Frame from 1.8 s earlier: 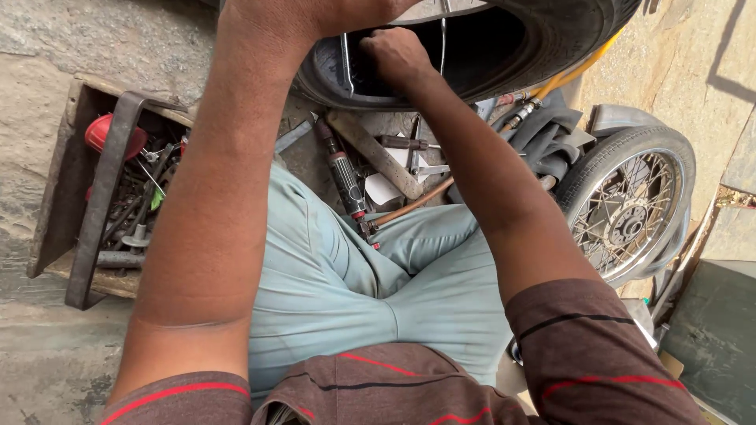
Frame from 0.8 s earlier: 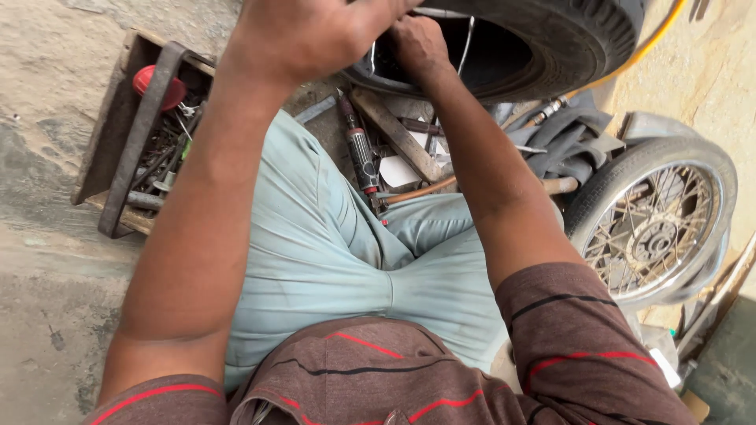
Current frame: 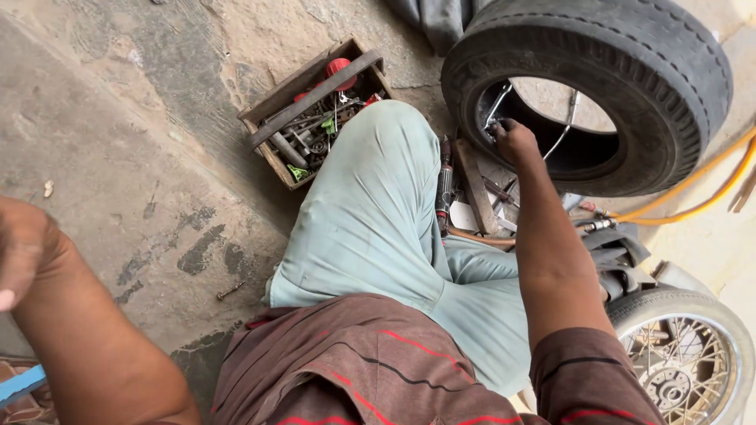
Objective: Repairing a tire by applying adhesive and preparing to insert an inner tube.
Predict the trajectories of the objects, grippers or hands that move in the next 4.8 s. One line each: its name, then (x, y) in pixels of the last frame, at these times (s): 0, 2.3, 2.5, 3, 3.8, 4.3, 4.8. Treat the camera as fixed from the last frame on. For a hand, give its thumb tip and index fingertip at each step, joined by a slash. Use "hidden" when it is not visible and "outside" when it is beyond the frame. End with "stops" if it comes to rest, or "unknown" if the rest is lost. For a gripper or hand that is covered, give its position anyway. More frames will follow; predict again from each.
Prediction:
black rubber tire: (585, 92) (589, 181) (584, 177) (544, 150) (533, 153) (531, 154) (527, 150)
pink and white bottle: hidden hidden (529, 87) (476, 121) (465, 128) stops
right hand: (495, 127)/(504, 121) (483, 132)/(482, 132) (483, 130)/(481, 125) (476, 151)/(483, 142) (473, 145)/(483, 138) (468, 147)/(475, 143) (465, 145)/(482, 134)

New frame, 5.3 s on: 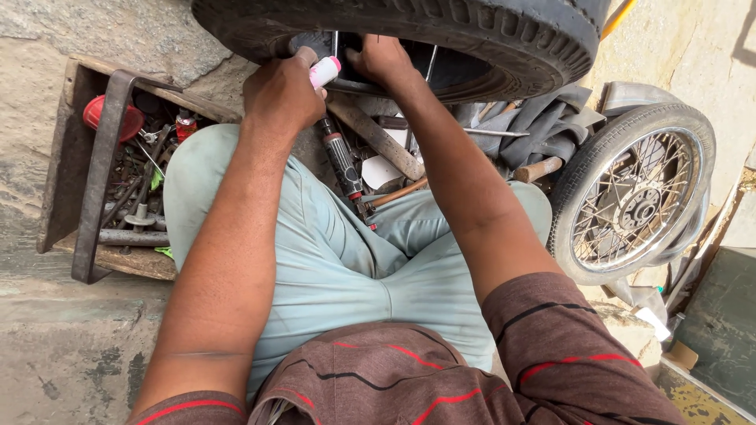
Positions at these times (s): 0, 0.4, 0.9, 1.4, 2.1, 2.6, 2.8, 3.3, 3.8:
black rubber tire: (413, 35) (410, 30) (424, 49) (412, 41) (422, 52) (444, 60) (450, 61) (465, 62) (463, 59)
right hand: (349, 52)/(360, 27) (346, 54)/(354, 24) (348, 62)/(359, 32) (350, 55)/(355, 33) (346, 58)/(361, 37) (350, 52)/(356, 48) (353, 53)/(357, 50) (361, 53)/(362, 60) (368, 44)/(367, 51)

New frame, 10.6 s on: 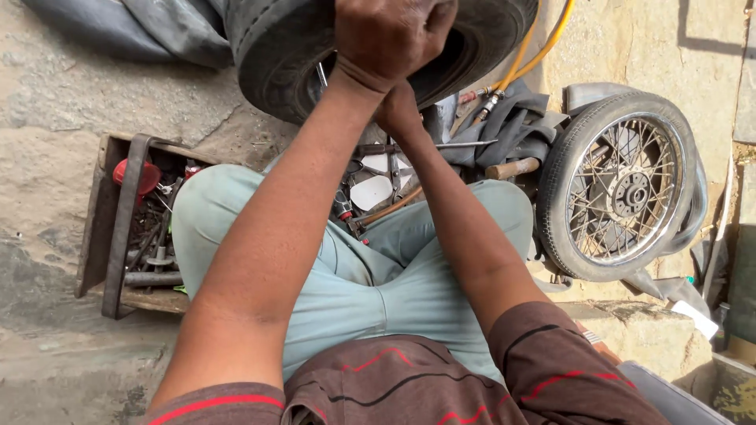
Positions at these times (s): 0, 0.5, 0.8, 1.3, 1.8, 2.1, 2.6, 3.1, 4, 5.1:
black rubber tire: (380, 50) (370, 32) (364, 22) (365, 6) (371, 4) (372, 2) (369, 5) (371, 15) outside (377, 7)
pink and white bottle: hidden hidden hidden outside outside outside outside outside outside (418, 22)
flat wooden stick: hidden (371, 64) (353, 74) (360, 65) (368, 55) (369, 74) (374, 63) (363, 66) (391, 43) hidden
right hand: (367, 83)/(375, 70) (386, 40)/(397, 11) (356, 66)/(367, 32) (363, 68)/(371, 47) (373, 64)/(389, 32) (371, 87)/(386, 60) (371, 77)/(399, 45) (362, 61)/(391, 35) (373, 52)/(400, 20) (360, 65)/(383, 31)

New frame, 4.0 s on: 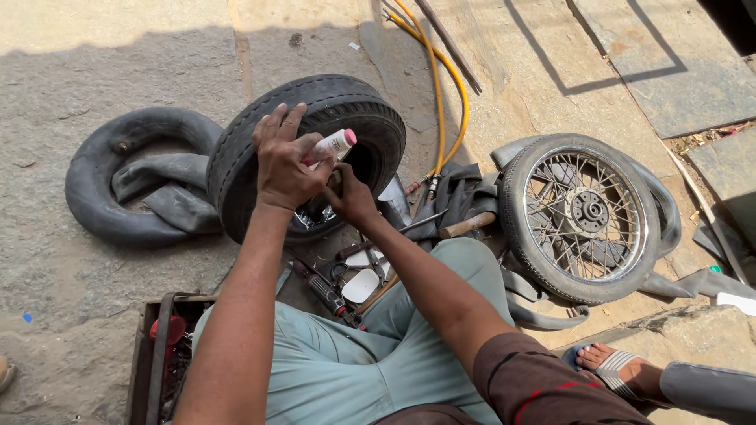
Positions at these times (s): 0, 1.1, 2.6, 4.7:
black rubber tire: (307, 157) (308, 167) (308, 180) (315, 164)
pink and white bottle: (330, 146) (338, 164) (342, 166) (324, 180)
flat wooden stick: (333, 183) hidden (357, 176) hidden
left hand: (326, 160)/(321, 145) (333, 171)/(329, 163) (327, 179)/(327, 167) (313, 187)/(313, 185)
right hand: (323, 192)/(334, 168) (321, 204)/(330, 179) (330, 203)/(338, 187) (375, 87)/(378, 91)

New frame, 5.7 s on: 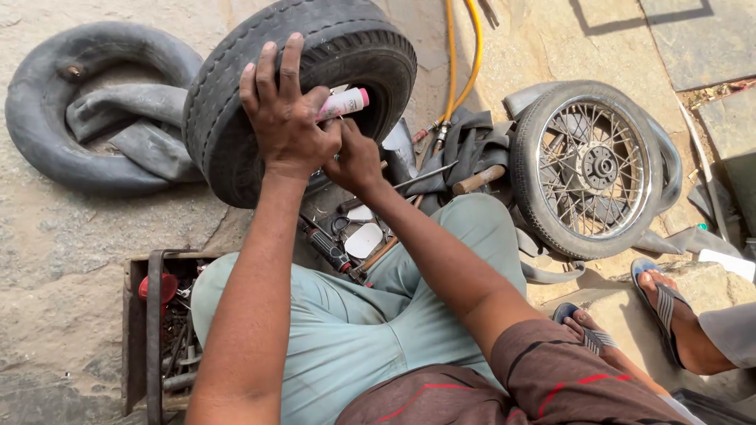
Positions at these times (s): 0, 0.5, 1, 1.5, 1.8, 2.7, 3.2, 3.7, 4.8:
black rubber tire: (300, 100) (303, 99) (302, 103) (294, 113) (290, 115) (325, 208) (325, 208) (325, 208) (299, 145)
pink and white bottle: (339, 105) (333, 115) (332, 122) (311, 181) (289, 169) (359, 232) (376, 268) (374, 244) (321, 148)
flat wooden stick: hidden hidden hidden hidden (334, 141) (398, 196) stops
left hand: (324, 104)/(321, 108) (323, 114)/(321, 109) (324, 122)/(323, 112) (315, 186)/(306, 171) (303, 174)/(295, 166) (372, 251)/(365, 224) (377, 272)/(385, 244) (363, 252)/(361, 228) (265, 175)/(196, 149)
right hand: (316, 149)/(326, 130) (317, 145)/(324, 125) (327, 134)/(336, 118) (326, 142)/(335, 124) (340, 123)/(351, 107) (360, 259)/(355, 233) (382, 281)/(366, 278) (381, 251)/(376, 224) (324, 135)/(333, 133)

